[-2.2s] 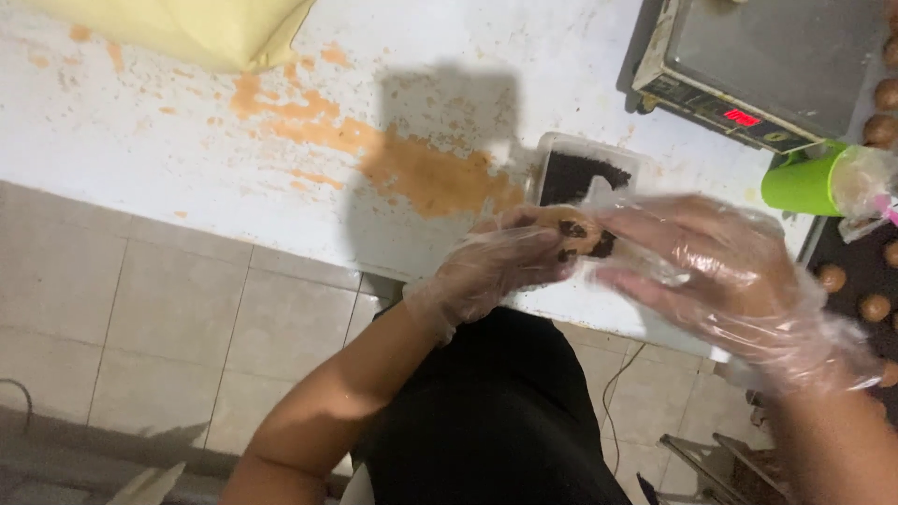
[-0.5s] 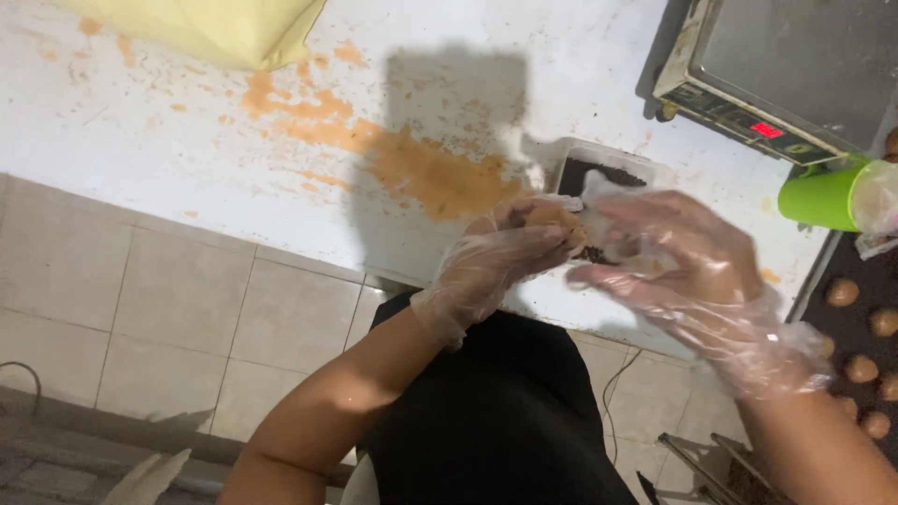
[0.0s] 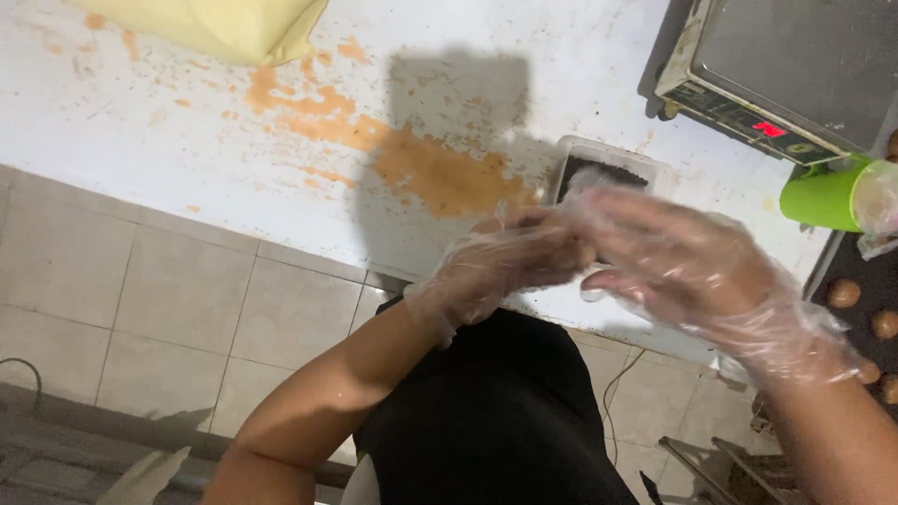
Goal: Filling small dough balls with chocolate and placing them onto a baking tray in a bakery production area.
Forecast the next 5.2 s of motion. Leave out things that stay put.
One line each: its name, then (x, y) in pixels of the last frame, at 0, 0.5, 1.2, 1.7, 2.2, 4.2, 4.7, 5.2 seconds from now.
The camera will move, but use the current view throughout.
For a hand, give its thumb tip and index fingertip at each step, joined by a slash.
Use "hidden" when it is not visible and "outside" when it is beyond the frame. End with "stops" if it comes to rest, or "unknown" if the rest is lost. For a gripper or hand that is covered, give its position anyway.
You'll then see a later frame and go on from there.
brown dough ball: (575, 247) (558, 241) (567, 256) (574, 267) (573, 269) (569, 265) (566, 260) (556, 259)
left hand: (567, 238)/(579, 234) (576, 258)/(572, 225) (522, 282)/(526, 268) (568, 271)/(568, 250) (567, 276)/(575, 247) (563, 265)/(579, 231) (564, 268)/(579, 234) (567, 268)/(570, 246)
right hand: (596, 304)/(589, 241) (583, 283)/(591, 233) (564, 261)/(547, 268) (588, 303)/(600, 240) (633, 296)/(620, 239) (628, 288)/(605, 261) (591, 280)/(594, 245) (617, 297)/(595, 267)

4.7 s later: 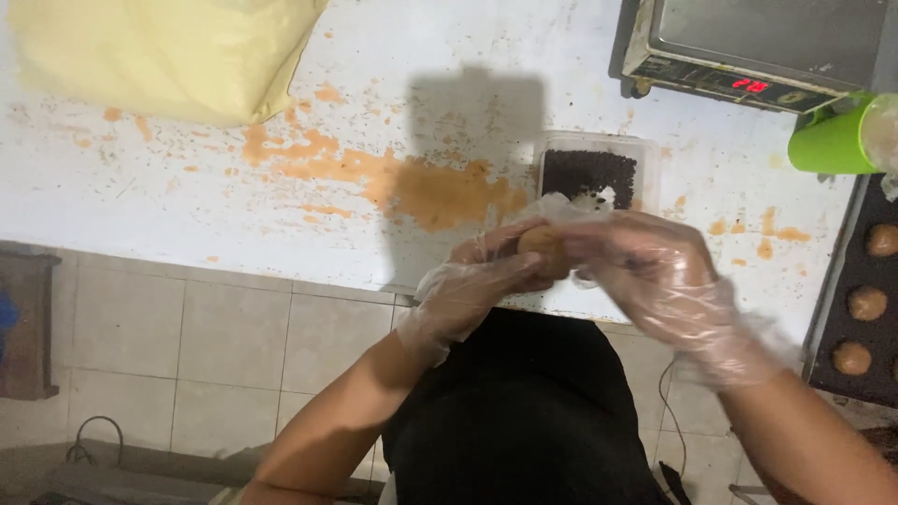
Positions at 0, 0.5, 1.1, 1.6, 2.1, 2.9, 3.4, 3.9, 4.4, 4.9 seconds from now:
brown dough ball: (543, 251) (535, 251) (547, 259) (542, 258) (543, 244) (535, 248) (537, 257) (538, 248) (547, 272) (596, 279)
left hand: (540, 259)/(558, 223) (546, 258)/(554, 237) (539, 261)/(553, 231) (532, 258)/(539, 228) (529, 253)/(538, 223) (530, 247)/(548, 217) (535, 243)/(544, 259) (544, 269)/(551, 225) (560, 278)/(565, 250) (603, 292)/(607, 249)
right hand: (569, 267)/(566, 232) (598, 280)/(569, 254) (583, 264)/(553, 265) (590, 280)/(570, 251) (557, 278)/(557, 217) (581, 252)/(566, 232) (576, 275)/(571, 242) (594, 274)/(572, 235) (569, 294)/(565, 260) (649, 301)/(634, 291)

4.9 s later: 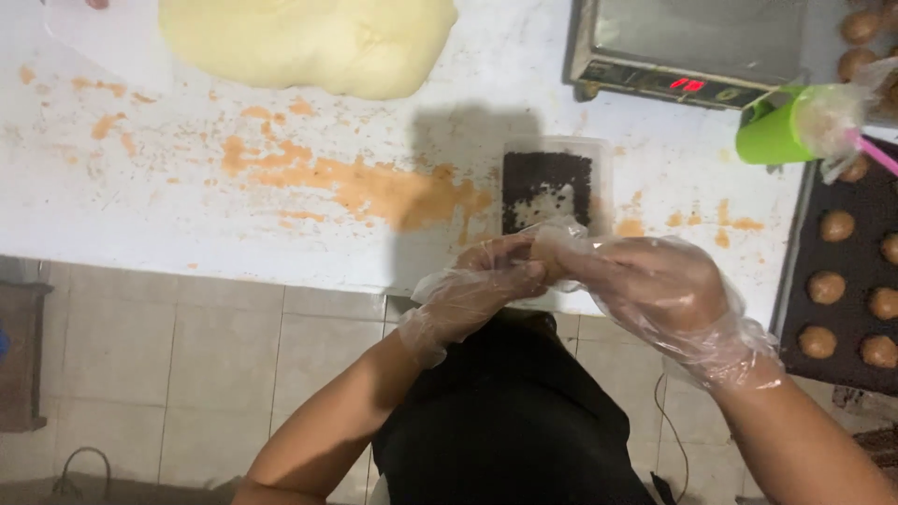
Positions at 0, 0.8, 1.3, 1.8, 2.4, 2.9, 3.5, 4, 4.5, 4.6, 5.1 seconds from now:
brown dough ball: (547, 260) (671, 321) (664, 363) (598, 369) (779, 379) outside outside outside outside stops
left hand: (554, 270)/(560, 234) (691, 338)/(659, 302) (647, 357)/(639, 330) (572, 323)/(624, 338) (686, 427)/(694, 362) (715, 332)/(686, 282) (691, 312)/(655, 270) (695, 313)/(677, 266) unknown
right hand: (595, 277)/(579, 266) (761, 333)/(754, 328) (716, 370)/(707, 372) (649, 404)/(654, 370) (829, 400)/(794, 356) outside outside outside outside outside outside

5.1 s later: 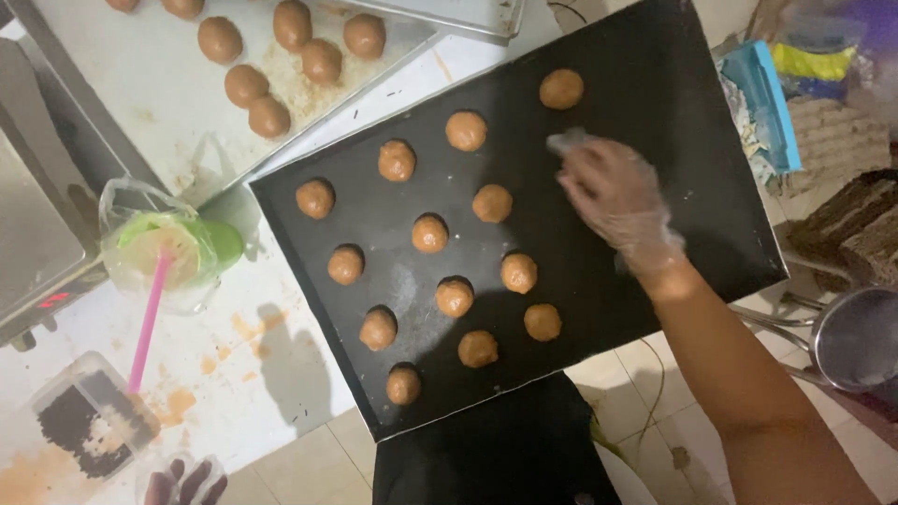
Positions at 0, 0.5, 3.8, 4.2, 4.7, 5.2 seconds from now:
brown dough ball: hidden hidden (13, 95) outside outside outside
right hand: (570, 171)/(567, 152) (574, 201)/(591, 138) outside outside outside outside

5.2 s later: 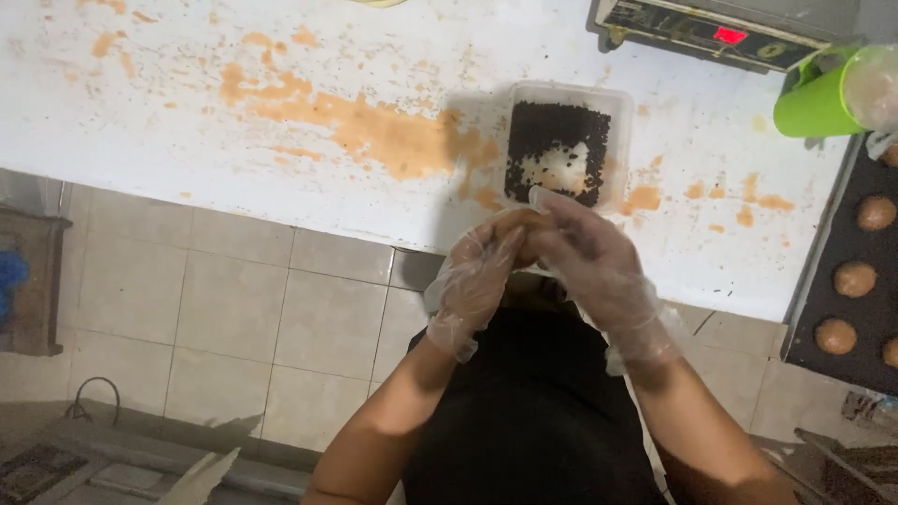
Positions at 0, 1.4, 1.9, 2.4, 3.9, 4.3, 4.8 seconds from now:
brown dough ball: (521, 230) (482, 260) (423, 276) (452, 260) (576, 167) (564, 180) (569, 187)
pinch of chocolate chips: hidden hidden hidden (517, 178) (582, 159) (571, 175) (576, 185)
left hand: (554, 221)/(559, 210) (494, 221)/(516, 204) (436, 236)/(456, 221) (475, 233)/(495, 213) (595, 170)/(611, 145) (590, 184)/(594, 179) (590, 192)/(595, 174)
right hand: (534, 235)/(540, 198) (504, 244)/(483, 212) (499, 199)/(519, 151) (525, 181)/(513, 168) (611, 146)/(605, 128) (587, 149)/(569, 149) (555, 230)/(524, 131)

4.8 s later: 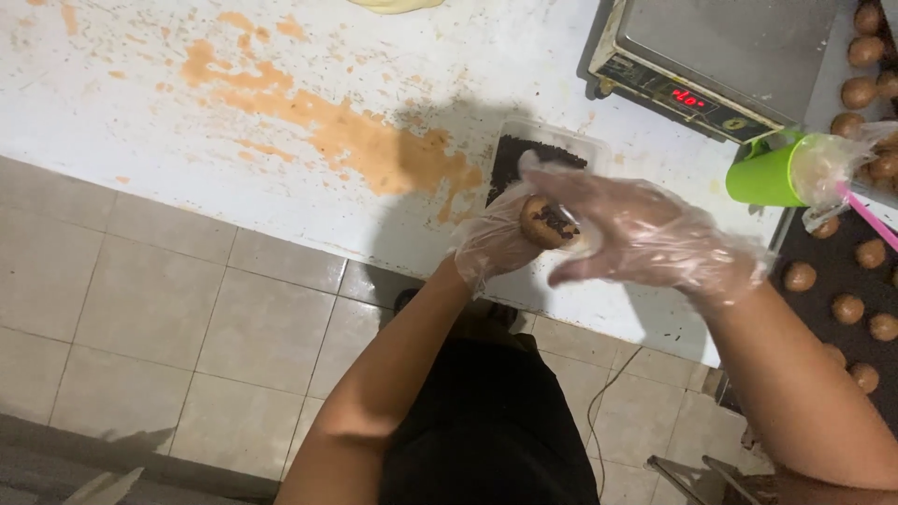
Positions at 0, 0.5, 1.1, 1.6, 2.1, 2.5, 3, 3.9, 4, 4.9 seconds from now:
brown dough ball: (550, 222) (552, 219) (549, 195) (534, 224) (516, 214) (518, 215) (512, 212) (513, 229) (517, 225) (512, 232)
left hand: (570, 230)/(575, 213) (568, 226)/(564, 204) (539, 262)/(539, 176) (542, 215)/(550, 202) (534, 233)/(540, 215) (515, 225)/(523, 190) (529, 232)/(539, 189) (517, 232)/(537, 204) (510, 233)/(532, 206) (506, 218)/(524, 209)
right hand: (554, 271)/(540, 168) (547, 243)/(536, 198) (553, 195)/(564, 178) (516, 276)/(513, 166) (538, 249)/(536, 209) (535, 232)/(526, 222) (531, 247)/(525, 237) (539, 237)/(531, 222) (563, 244)/(550, 201) (513, 250)/(505, 221)

